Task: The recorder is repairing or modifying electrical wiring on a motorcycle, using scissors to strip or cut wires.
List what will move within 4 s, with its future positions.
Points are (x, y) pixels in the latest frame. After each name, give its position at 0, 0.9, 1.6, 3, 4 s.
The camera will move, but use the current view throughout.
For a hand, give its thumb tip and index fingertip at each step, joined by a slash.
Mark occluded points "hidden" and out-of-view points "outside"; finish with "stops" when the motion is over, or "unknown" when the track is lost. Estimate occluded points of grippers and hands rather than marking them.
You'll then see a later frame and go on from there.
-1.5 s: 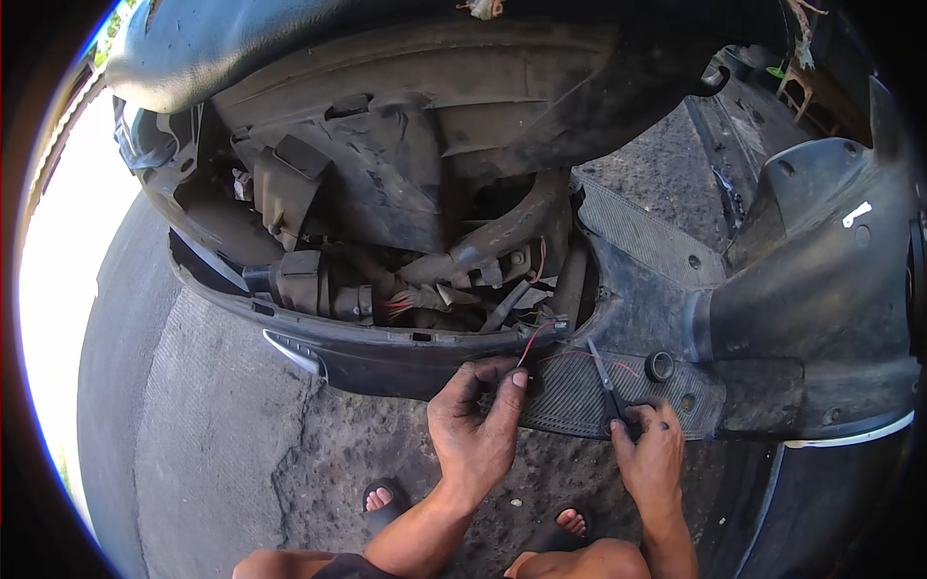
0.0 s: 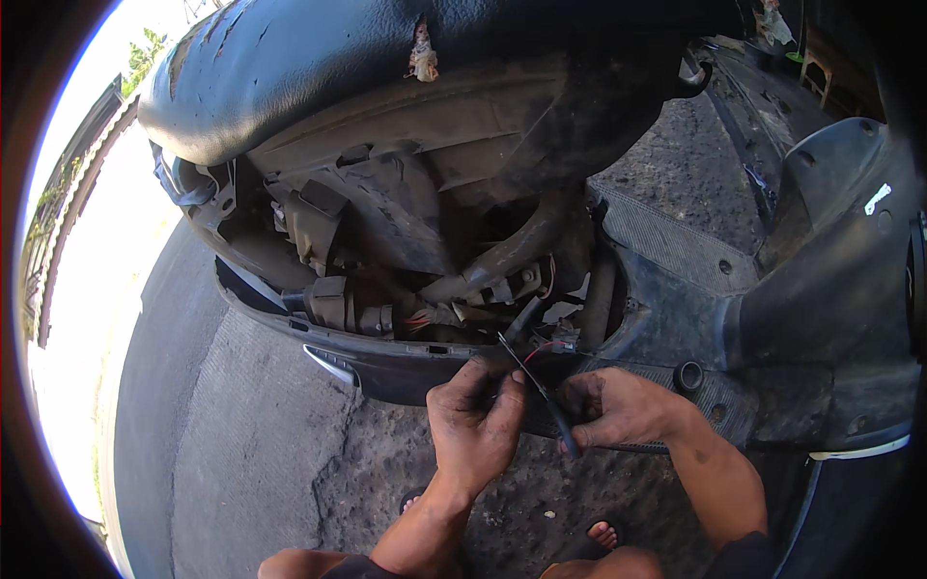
black-handled scissors: (545, 395) (543, 394) (528, 388) (711, 357) (600, 358)
thin red and black wires: (533, 353) (535, 350) (526, 343) (568, 327) (576, 328)
left hand: (515, 372)/(520, 369) (510, 373)/(515, 371) (501, 368)/(510, 366) (555, 363)/(535, 331) (561, 340)/(566, 330)
right hand: (564, 449)/(561, 423) (561, 453)/(560, 425) (545, 451)/(539, 424) (688, 383)/(727, 354) (613, 401)/(639, 367)

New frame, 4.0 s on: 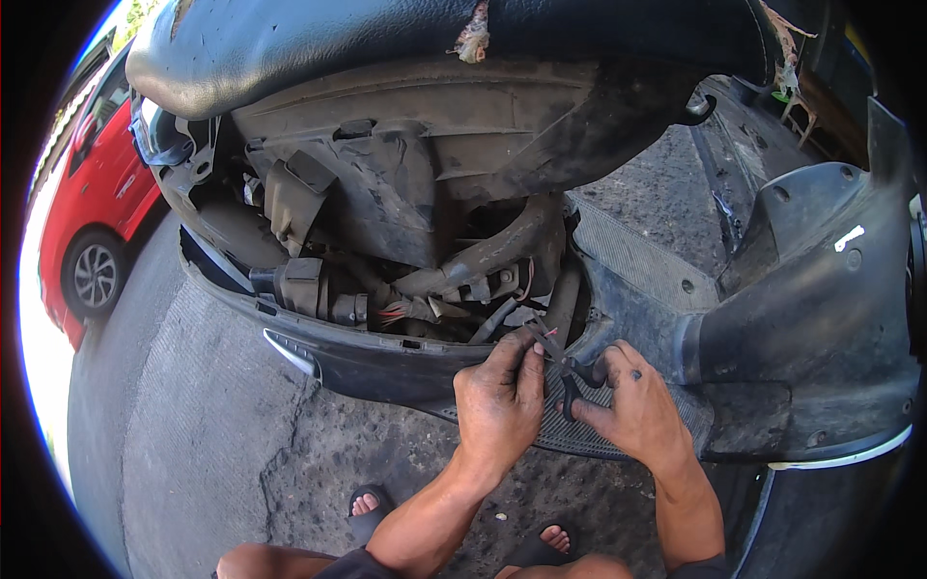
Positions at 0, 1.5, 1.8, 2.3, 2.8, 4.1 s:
black-handled scissors: (566, 365) (572, 362) (571, 325) (571, 329) (563, 347) (595, 404)
thin red and black wires: (547, 333) (546, 338) (545, 344) (544, 339) (544, 342) (543, 354)
left hand: (532, 344)/(537, 334) (534, 343)/(535, 334) (531, 352)/(533, 336) (532, 351)/(536, 339) (532, 353)/(537, 348) (535, 364)/(533, 351)
right hand: (577, 407)/(604, 376) (571, 396)/(580, 343) (597, 337)/(598, 297) (596, 334)/(603, 308) (585, 372)/(594, 323) (620, 431)/(629, 413)

